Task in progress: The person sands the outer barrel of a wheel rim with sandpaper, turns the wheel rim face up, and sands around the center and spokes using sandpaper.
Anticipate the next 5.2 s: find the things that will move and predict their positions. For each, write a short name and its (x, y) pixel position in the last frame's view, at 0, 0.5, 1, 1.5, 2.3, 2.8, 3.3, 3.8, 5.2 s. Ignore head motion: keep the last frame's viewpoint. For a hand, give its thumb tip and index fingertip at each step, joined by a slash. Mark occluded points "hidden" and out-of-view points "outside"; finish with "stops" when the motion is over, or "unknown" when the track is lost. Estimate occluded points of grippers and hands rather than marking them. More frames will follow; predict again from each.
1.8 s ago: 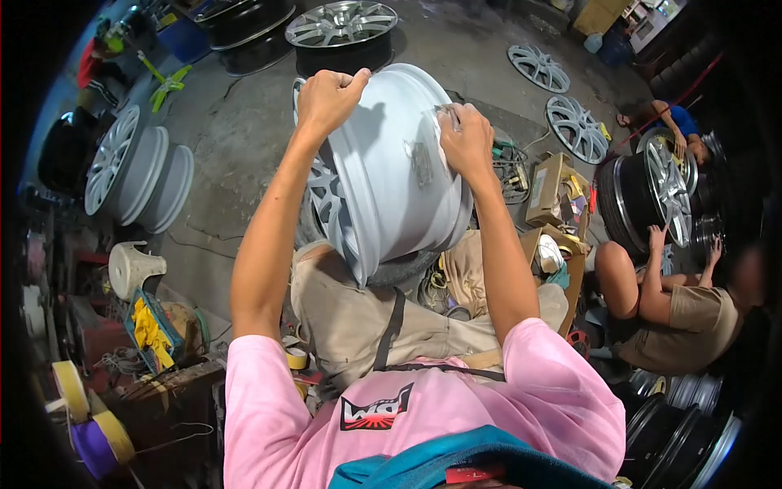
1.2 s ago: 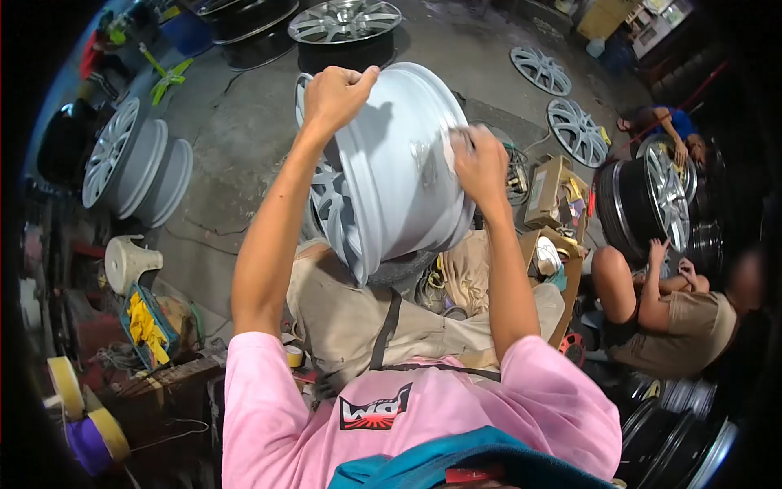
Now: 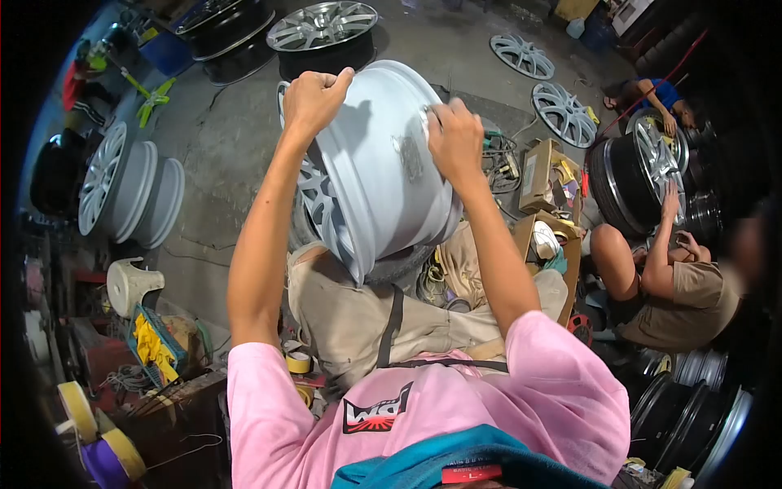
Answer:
small piece of sandpaper: (430, 116) (422, 98) (462, 170) (455, 155) (435, 112) (440, 131) (433, 116) (433, 116) (437, 111)
right hand: (433, 119)/(434, 116) (422, 108)/(426, 104) (461, 173)/(470, 176) (446, 155)/(461, 158) (430, 115)/(441, 111) (436, 134)/(444, 129) (429, 118)/(439, 115) stops

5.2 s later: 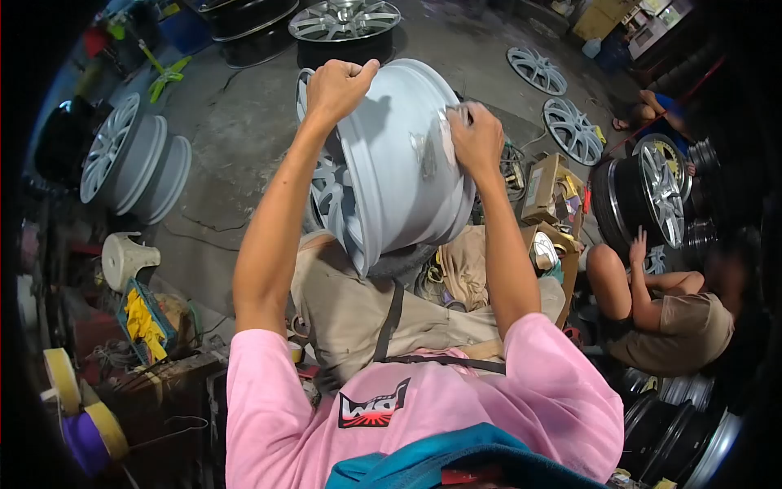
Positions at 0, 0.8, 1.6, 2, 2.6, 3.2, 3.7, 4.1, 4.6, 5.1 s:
light gray wheel rim: (389, 165) (389, 163) (399, 166) (403, 164) (404, 172) (404, 171) (391, 169) stops
small piece of sandpaper: (457, 114) (463, 140) (450, 113) (450, 121) (512, 218) (507, 202) (475, 144) (468, 128) (474, 151) (474, 175)
left hand: (376, 65)/(357, 94) (381, 64)/(353, 95) (376, 64)/(352, 95) (379, 64)/(356, 93) (389, 83)/(365, 89) (465, 273)/(448, 260) (387, 64)/(356, 97) stops
right hand: (452, 115)/(461, 117) (457, 138)/(465, 139) (448, 109)/(454, 111) (457, 130)/(456, 112) (514, 218)/(508, 211) (504, 196)/(500, 197) (464, 142)/(480, 146) (458, 129)/(474, 131) (462, 140)/(476, 147) (463, 159)/(478, 166)

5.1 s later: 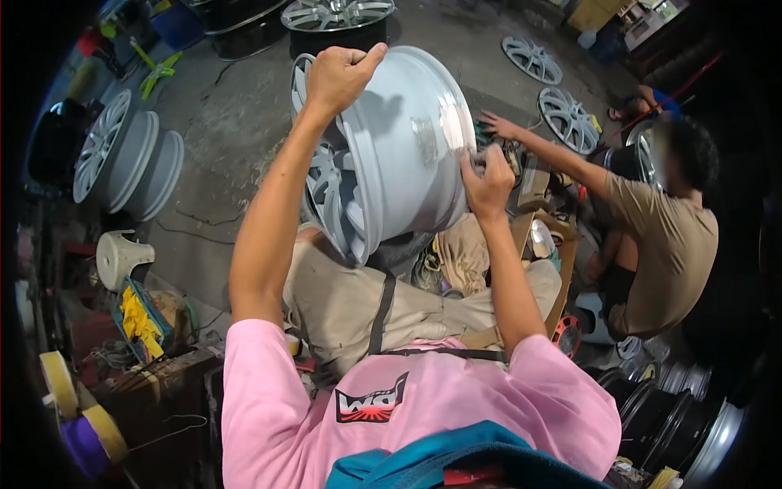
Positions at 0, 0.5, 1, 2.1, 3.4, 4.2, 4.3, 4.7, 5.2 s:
small piece of sandpaper: (473, 160) (481, 197) (464, 122) (441, 80) (476, 237) (472, 240) (477, 238) (481, 236) (485, 221)
left hand: (384, 48)/(349, 83) (379, 47)/(350, 81) (380, 49)/(350, 82) (376, 51)/(345, 84) (442, 164)/(455, 142) (470, 275)/(466, 253) (473, 207)/(471, 169) (469, 162)/(465, 111) (470, 164)/(469, 117)
right hand: (462, 145)/(477, 151) (471, 194)/(485, 198) (458, 121)/(473, 125) (435, 90)/(445, 76) (472, 237)/(475, 232) (470, 242)/(474, 233) (472, 240)/(474, 235) (476, 236)/(479, 234) (482, 218)/(482, 220)

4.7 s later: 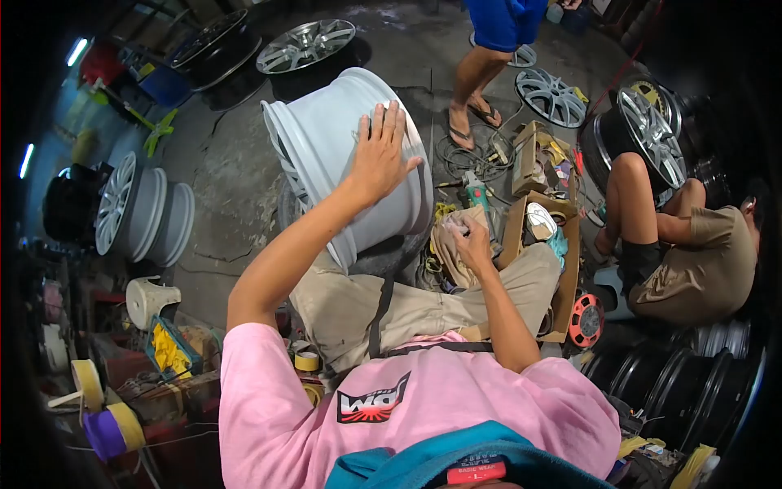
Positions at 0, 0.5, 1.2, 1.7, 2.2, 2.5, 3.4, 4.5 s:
small piece of sandpaper: (458, 226) (458, 210) (433, 159) (412, 117) (405, 98) (458, 203) (442, 227) (438, 208)
left hand: (418, 156)/(400, 111) (419, 158)/(406, 115) (320, 100)/(311, 122) (326, 101)/(302, 138) (322, 102)/(298, 138) (322, 102)/(301, 136) (431, 225)/(430, 220) (423, 217)/(415, 209)
right hand: (452, 226)/(457, 225) (453, 208)/(456, 210) (422, 153)/(435, 164) (406, 112)/(423, 123) (392, 100)/(408, 107) (455, 194)/(454, 198) (440, 244)/(441, 211) (435, 215)/(447, 215)

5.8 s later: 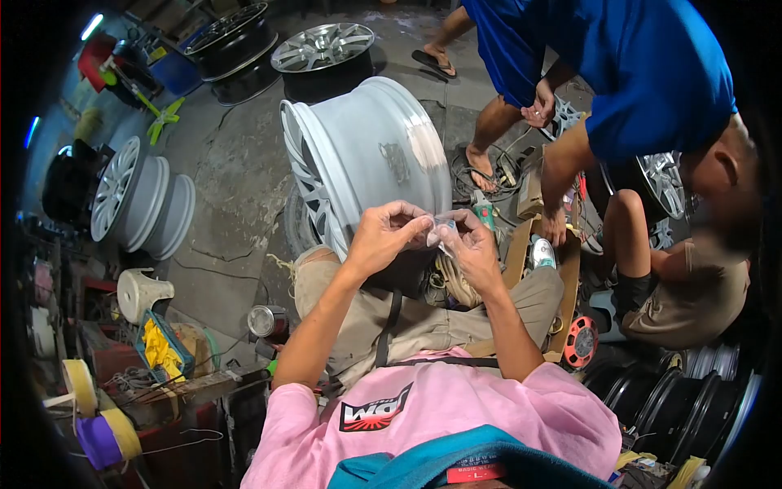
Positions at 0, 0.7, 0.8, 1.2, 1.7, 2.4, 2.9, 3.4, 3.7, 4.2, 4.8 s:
light gray wheel rim: (367, 170) (367, 170) (367, 170) (367, 177) (367, 177) (346, 180) (349, 179) (353, 178) (353, 179) (358, 177) (359, 175)
small piece of sandpaper: (440, 232) (461, 187) (450, 186) (436, 174) (435, 165) (421, 138) (411, 122) (423, 137) (426, 145) (415, 126) (425, 145)
left hand: (428, 223)/(428, 221) (419, 169)/(425, 143) (420, 182)/(429, 153) (386, 126)/(385, 111) (329, 80)/(316, 118) stops
right hand: (439, 231)/(438, 221) (456, 185)/(457, 177) (447, 184)/(450, 175) (435, 180)/(438, 166) (437, 170)/(436, 155) (427, 147)/(420, 131) (418, 130)/(415, 119) (424, 142)/(419, 130) (428, 152)/(424, 140) (420, 131)/(416, 118) (431, 153)/(424, 136)

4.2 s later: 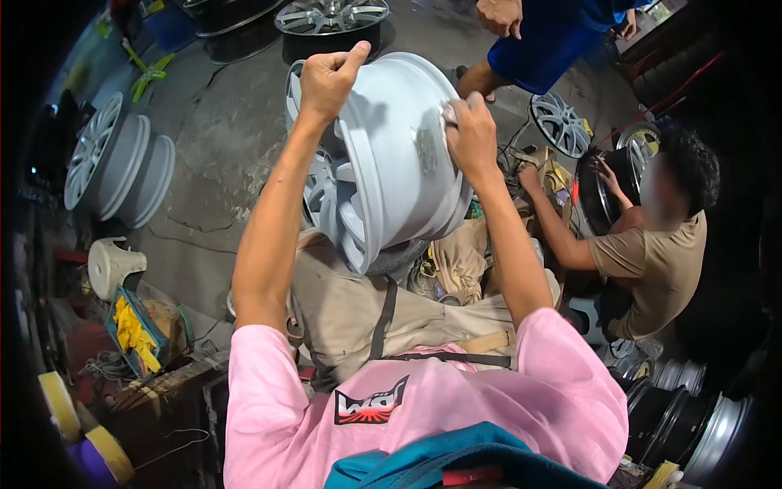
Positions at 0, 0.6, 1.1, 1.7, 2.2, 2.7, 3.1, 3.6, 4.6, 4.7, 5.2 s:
light gray wheel rim: (381, 160) (383, 158) (388, 157) (395, 158) stops
small piece of sandpaper: (448, 114) (458, 137) (445, 105) (458, 138) (447, 111) (450, 111) (451, 117) (460, 136) (458, 170) (459, 199) (477, 190)
right hand: (453, 120)/(451, 105) (462, 146)/(459, 127) (453, 120)/(449, 103) (457, 145)/(460, 134) (452, 115)/(454, 110) (453, 120)/(451, 106) (450, 125)/(450, 112) (460, 141)/(461, 128) (455, 178)/(464, 171) (457, 205)/(468, 199) (471, 189)/(478, 177)

